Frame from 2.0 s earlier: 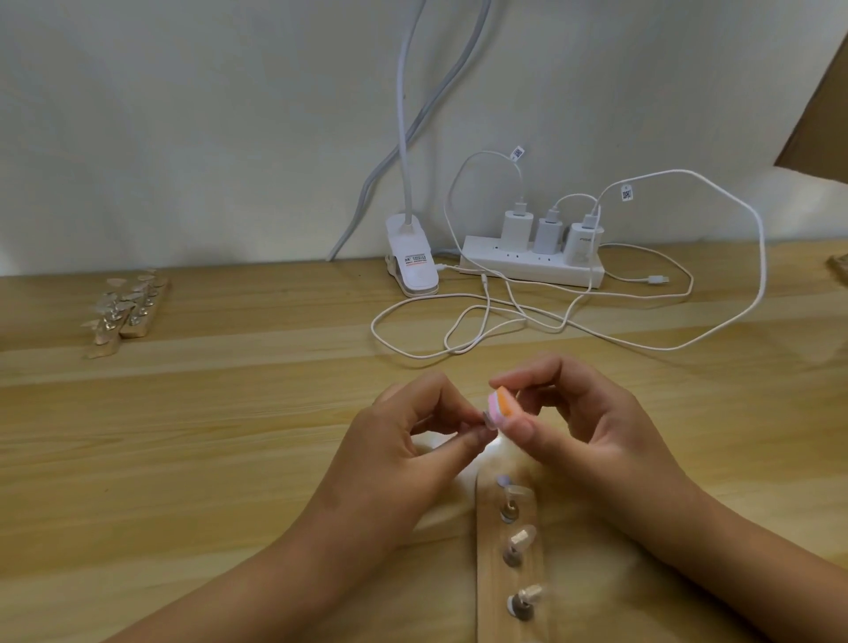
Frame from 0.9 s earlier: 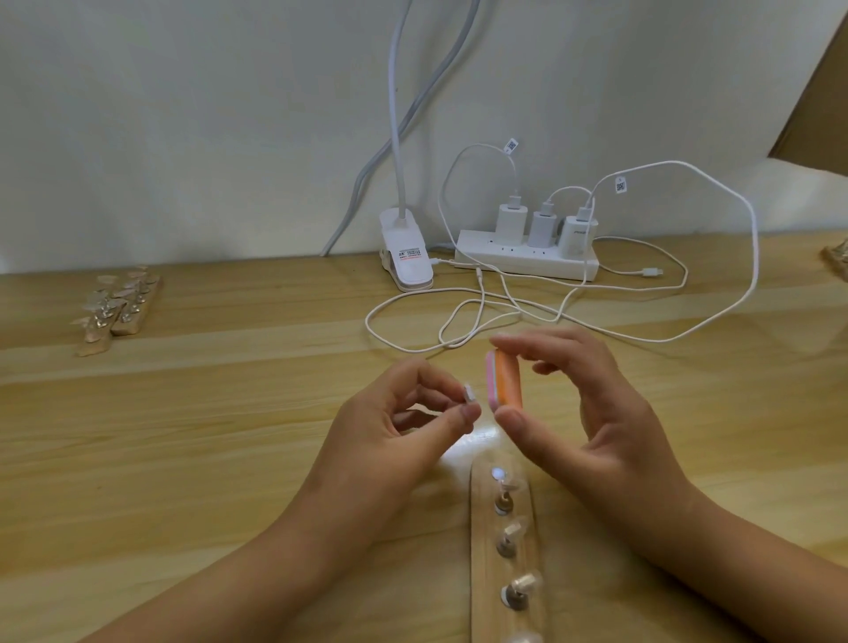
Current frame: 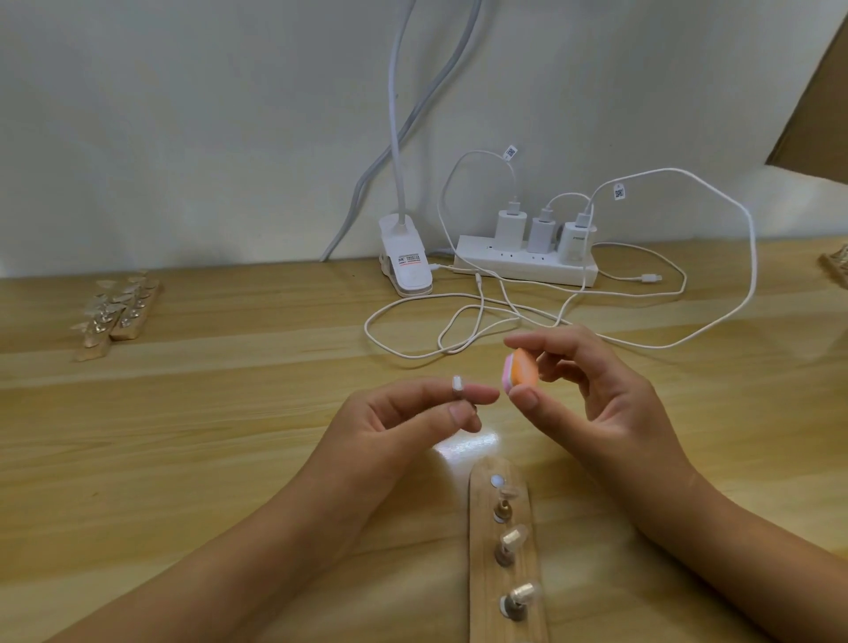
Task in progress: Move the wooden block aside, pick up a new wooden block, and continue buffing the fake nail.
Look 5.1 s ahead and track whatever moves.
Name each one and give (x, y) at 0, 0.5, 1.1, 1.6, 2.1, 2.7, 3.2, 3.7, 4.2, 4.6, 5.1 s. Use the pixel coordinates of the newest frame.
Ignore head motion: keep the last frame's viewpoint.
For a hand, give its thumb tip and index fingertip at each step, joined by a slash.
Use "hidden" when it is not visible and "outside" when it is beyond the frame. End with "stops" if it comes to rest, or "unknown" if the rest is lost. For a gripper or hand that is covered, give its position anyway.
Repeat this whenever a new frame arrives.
orange and pink nail buffer: (519, 371) (520, 368) (504, 410) (523, 363) (514, 372) (496, 394) (501, 391) (486, 409) (501, 384) (488, 407) (485, 400)
small fake nail on metal stand: (460, 391) (445, 378) (437, 371) (468, 385) (478, 405) (472, 406) (476, 406) (477, 408) (478, 409) hidden hidden
left hand: (468, 409)/(492, 389) (444, 388)/(485, 378) (444, 385)/(478, 372) (463, 404)/(485, 389) (488, 424)/(504, 418) (495, 421)/(511, 424) (483, 422)/(501, 435) (478, 418)/(492, 445) (478, 419)/(479, 423) (479, 417)/(485, 420) (468, 411)/(480, 421)
right hand: (516, 396)/(506, 346) (525, 391)/(508, 346) (499, 432)/(500, 356) (525, 390)/(515, 336) (515, 399)/(506, 334) (489, 431)/(486, 364) (492, 425)/(493, 354) (486, 433)/(475, 355) (501, 410)/(490, 344) (487, 431)/(476, 359) (489, 426)/(475, 354)

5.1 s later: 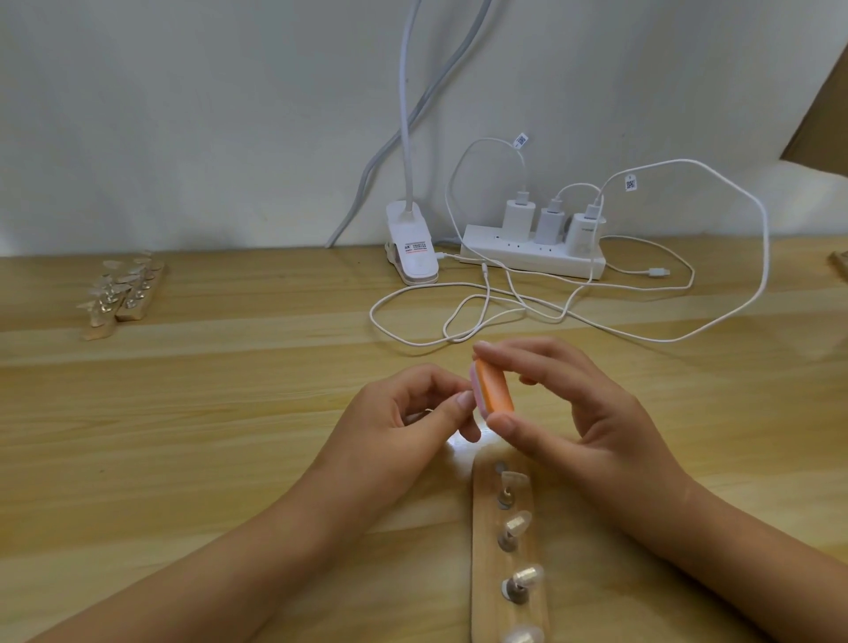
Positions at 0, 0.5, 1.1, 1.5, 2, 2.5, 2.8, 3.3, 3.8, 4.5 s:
orange and pink nail buffer: (492, 387) (487, 391) (496, 373) (513, 359) (497, 388) (506, 372) (496, 389) (496, 392) (502, 368) (517, 354)
small fake nail on metal stand: hidden hidden (474, 384) (483, 387) (479, 398) (480, 390) (481, 391) (483, 392) (486, 393) (494, 400)
right hand: (495, 412)/(483, 341) (489, 419)/(479, 345) (487, 405)/(487, 335) (505, 377)/(499, 328) (492, 415)/(491, 375) (502, 400)/(504, 342) (494, 415)/(497, 367) (495, 415)/(495, 375) (505, 394)/(506, 362) (513, 379)/(517, 307)

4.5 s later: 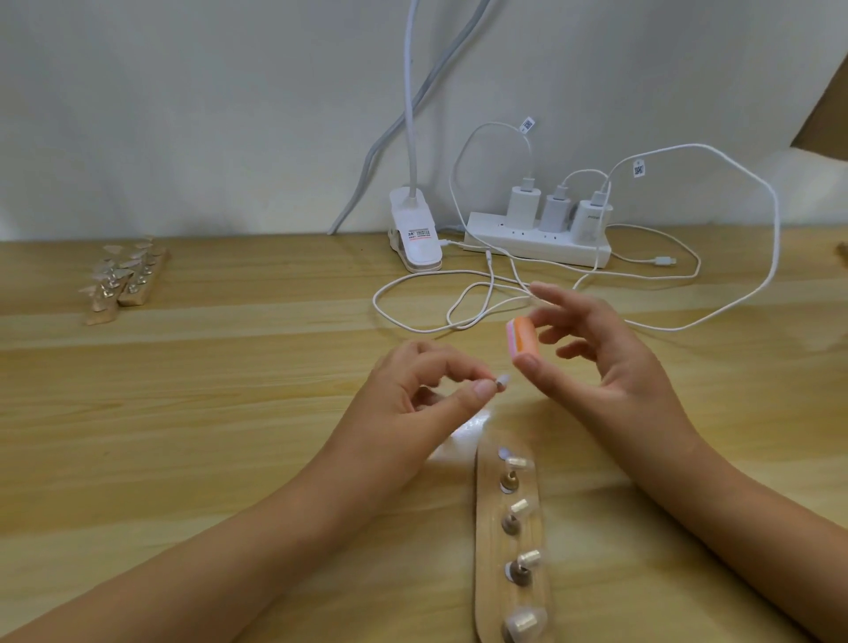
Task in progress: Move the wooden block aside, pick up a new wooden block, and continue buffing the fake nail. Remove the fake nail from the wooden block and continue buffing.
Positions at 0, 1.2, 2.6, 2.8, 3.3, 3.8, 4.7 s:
orange and pink nail buffer: (522, 339) (591, 291) (593, 298) (593, 302) (586, 299) (587, 307) (483, 386)
small fake nail on metal stand: (500, 384) (509, 442) stops
clear fake nail on metal stand: (511, 473) (511, 473) (511, 473) (513, 472) (514, 469) (509, 456) hidden
left hand: (495, 388)/(500, 386) (518, 408)/(546, 398) (508, 472)/(511, 447) (520, 488)/(520, 459) (522, 479)/(519, 464) (533, 491)/(510, 460) (484, 403)/(499, 396)
right hand: (518, 365)/(523, 293) (611, 286)/(586, 279) (620, 275)/(573, 271) (633, 264)/(551, 294) (611, 270)/(536, 295) (618, 262)/(549, 295) (483, 417)/(466, 354)

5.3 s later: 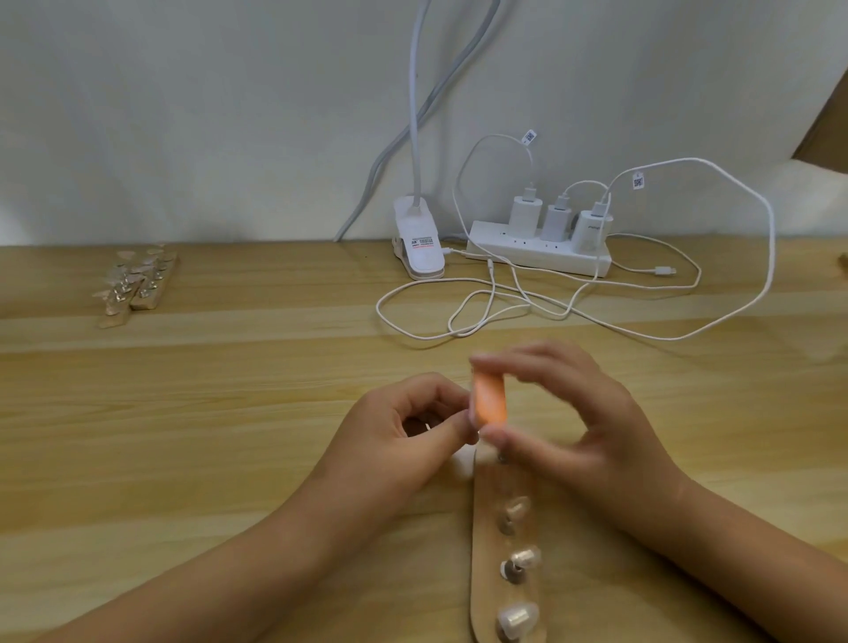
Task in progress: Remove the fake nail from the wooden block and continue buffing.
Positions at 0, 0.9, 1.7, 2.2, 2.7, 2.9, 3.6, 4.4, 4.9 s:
orange and pink nail buffer: (488, 396) (493, 380) (496, 387) (494, 396) (496, 383) (507, 363) (488, 413) (491, 418) (493, 387)
left hand: (495, 412)/(491, 419) (477, 408)/(494, 404) (490, 405)/(497, 402) (482, 409)/(492, 408) (477, 402)/(489, 396) (476, 399)/(490, 392) (488, 423)/(489, 437) (483, 416)/(488, 434) (482, 406)/(488, 413)
right hand: (483, 425)/(475, 352) (494, 411)/(490, 368) (496, 412)/(492, 366) (492, 413)/(491, 368) (495, 408)/(495, 365) (506, 388)/(507, 349) (487, 428)/(471, 378) (490, 430)/(469, 383) (484, 419)/(491, 371)

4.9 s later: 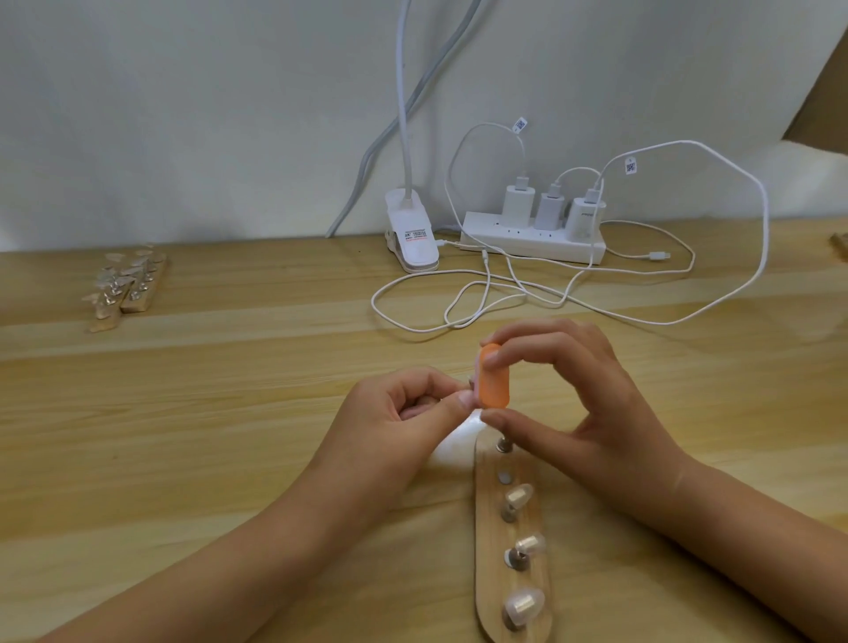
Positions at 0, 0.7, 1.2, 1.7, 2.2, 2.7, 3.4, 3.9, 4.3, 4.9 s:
orange and pink nail buffer: (492, 377) (492, 372) (489, 380) (518, 333) (504, 352) (514, 337) (493, 376) (491, 396) (506, 365) (488, 383)
clear fake nail on metal stand: (470, 386) hidden hidden (477, 376) (469, 367) (465, 361) (471, 398) (469, 403) (468, 403) hidden
left hand: (481, 396)/(487, 403) (487, 398)/(485, 404) (492, 402)/(489, 413) (490, 389)/(495, 384) (487, 393)/(471, 367) (468, 375)/(477, 378) (472, 405)/(473, 428) (470, 404)/(473, 434) (468, 404)/(470, 431) (470, 400)/(480, 424)
right hand: (483, 409)/(489, 360) (497, 400)/(487, 364) (492, 401)/(481, 365) (521, 343)/(513, 328) (523, 364)/(504, 347) (514, 374)/(519, 282) (489, 411)/(481, 337) (490, 423)/(472, 353) (498, 399)/(489, 336) (484, 408)/(476, 341)

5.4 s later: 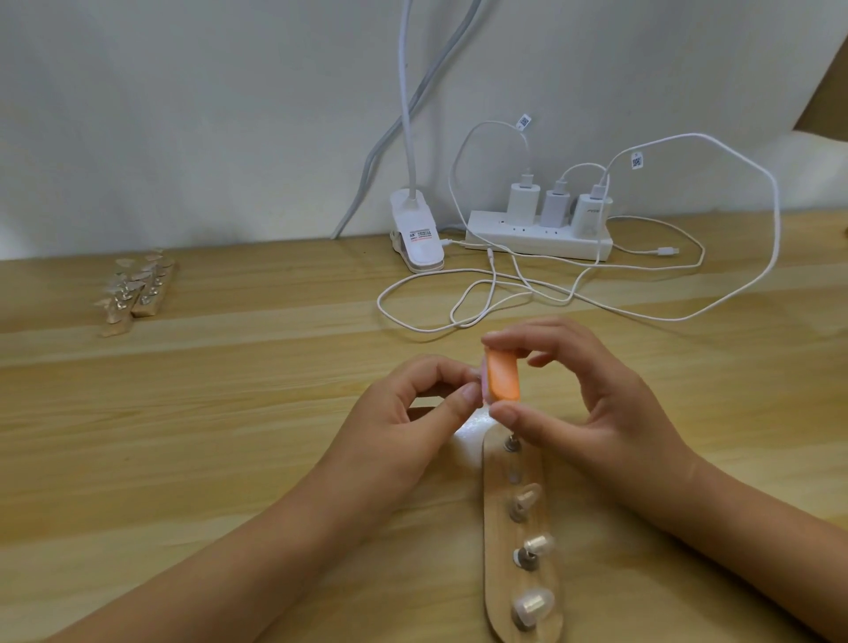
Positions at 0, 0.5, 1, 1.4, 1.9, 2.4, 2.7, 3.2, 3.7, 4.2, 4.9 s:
orange and pink nail buffer: (500, 377) (512, 356) (501, 380) (502, 383) (502, 384) (501, 376) (507, 373) (507, 366) (532, 339) (533, 335) (572, 305)
clear fake nail on metal stand: hidden (483, 379) hidden hidden hidden hidden (485, 384) (490, 384) (498, 405) (524, 463) (527, 465)
clear fake nail on metal stand: (522, 504) (522, 504) (522, 504) (522, 504) (522, 504) (522, 504) (522, 504) (522, 504) (522, 504) (522, 504) (472, 390)
left hand: (485, 386)/(499, 388) (492, 385)/(496, 395) (498, 394)/(503, 400) (488, 398)/(503, 401) (481, 395)/(497, 397) (488, 393)/(496, 391) (485, 392)/(494, 391) (490, 396)/(499, 392) (506, 424)/(510, 416) (520, 474)/(533, 457) (483, 411)/(493, 422)
right hand: (495, 405)/(488, 336) (498, 390)/(501, 331) (499, 403)/(483, 344) (496, 405)/(483, 345) (497, 403)/(485, 345) (491, 402)/(481, 349) (516, 392)/(485, 353) (491, 383)/(479, 355) (527, 360)/(508, 317) (525, 355)/(515, 306) (597, 274)/(577, 325)

